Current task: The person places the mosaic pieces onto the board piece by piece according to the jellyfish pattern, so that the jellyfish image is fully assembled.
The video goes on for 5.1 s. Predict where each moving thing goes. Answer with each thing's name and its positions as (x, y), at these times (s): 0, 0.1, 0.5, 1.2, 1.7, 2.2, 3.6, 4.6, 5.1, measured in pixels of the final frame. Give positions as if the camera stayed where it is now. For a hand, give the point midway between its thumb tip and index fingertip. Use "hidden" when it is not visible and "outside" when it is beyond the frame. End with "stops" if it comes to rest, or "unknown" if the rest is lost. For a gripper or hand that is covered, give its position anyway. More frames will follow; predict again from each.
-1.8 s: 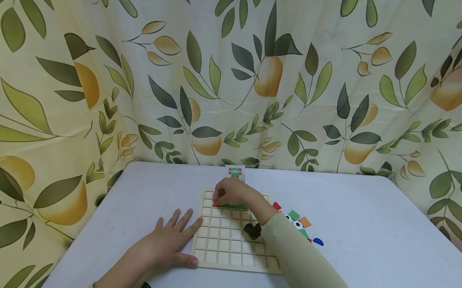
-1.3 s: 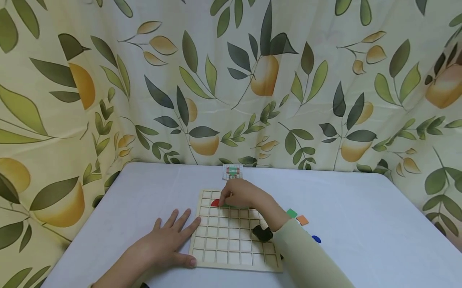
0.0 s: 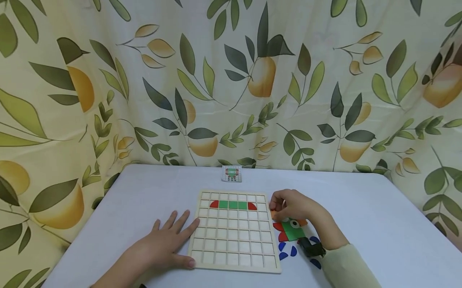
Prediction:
orange square tile: (274, 214) (274, 214) (274, 213) (273, 210) (267, 208) (263, 211) (253, 214) stops
right hand: (281, 214) (280, 214) (279, 214) (279, 208) (275, 206) (269, 207) (259, 213) (262, 216) (279, 216)

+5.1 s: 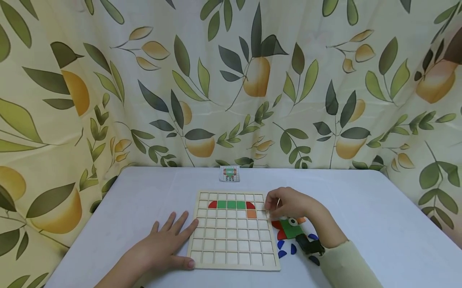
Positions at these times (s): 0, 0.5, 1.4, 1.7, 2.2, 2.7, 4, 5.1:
red quarter-circle tile: (276, 225) (276, 225) (271, 213) (269, 210) (266, 207) (261, 210) (254, 220) (251, 223)
right hand: (277, 214) (282, 224) (280, 218) (277, 210) (271, 205) (269, 209) (261, 218) (259, 217)

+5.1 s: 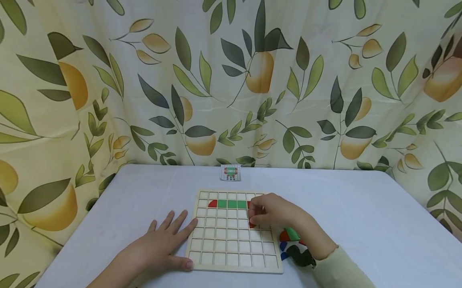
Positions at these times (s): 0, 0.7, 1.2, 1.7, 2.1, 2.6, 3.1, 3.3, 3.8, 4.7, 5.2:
green square tile: hidden (292, 213) (290, 213) (287, 211) (283, 207) (273, 206) (258, 213) (255, 214) (245, 220) (243, 224) (243, 224)
right hand: (260, 217) (289, 205) (293, 212) (293, 213) (291, 208) (278, 203) (265, 210) (262, 211) (254, 219) (257, 217) (255, 213)

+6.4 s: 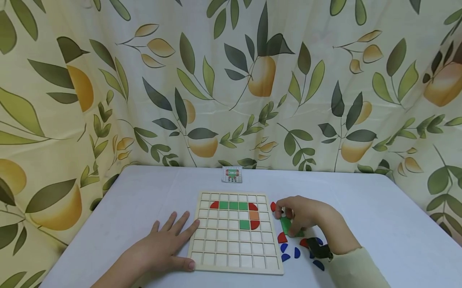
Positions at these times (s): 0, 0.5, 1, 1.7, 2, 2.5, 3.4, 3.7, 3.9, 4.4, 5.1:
green square tile: (287, 226) (284, 216) (283, 214) (264, 212) (254, 208) (237, 202) (232, 220) (233, 224) stops
right hand: (291, 227) (287, 219) (287, 218) (270, 210) (260, 206) (244, 202) (239, 219) (238, 221) (239, 221) (243, 210) (274, 205)

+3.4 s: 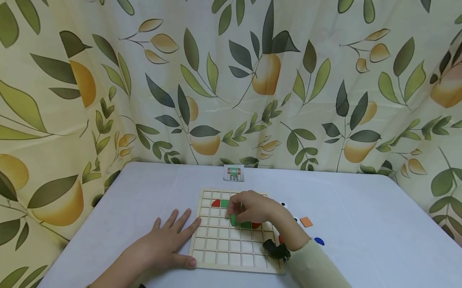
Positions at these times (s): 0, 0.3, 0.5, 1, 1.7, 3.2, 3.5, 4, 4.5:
green square tile: (284, 224) (284, 224) (284, 224) (284, 224) (284, 224) (281, 224) (278, 218) (273, 212) (264, 210)
right hand: (241, 218) (240, 220) (240, 220) (245, 209) (276, 205) (288, 223) (288, 221) (280, 210) (270, 207)

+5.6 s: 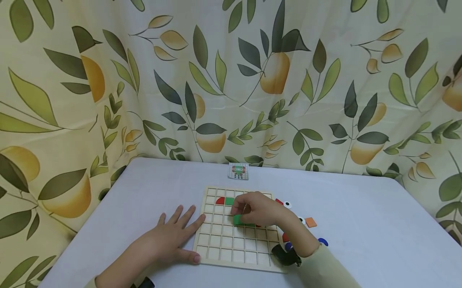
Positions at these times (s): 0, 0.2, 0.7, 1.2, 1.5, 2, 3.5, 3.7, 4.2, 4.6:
green square tile: (238, 219) (232, 219) stops
red quarter-circle tile: (279, 202) (279, 202) (279, 202) (279, 202) hidden hidden (268, 205) (260, 205) (238, 208) (222, 212)
right hand: (243, 218) (238, 217) (237, 218) (236, 219) (251, 210) (274, 198) (275, 203) (269, 205) (246, 206) (230, 211)

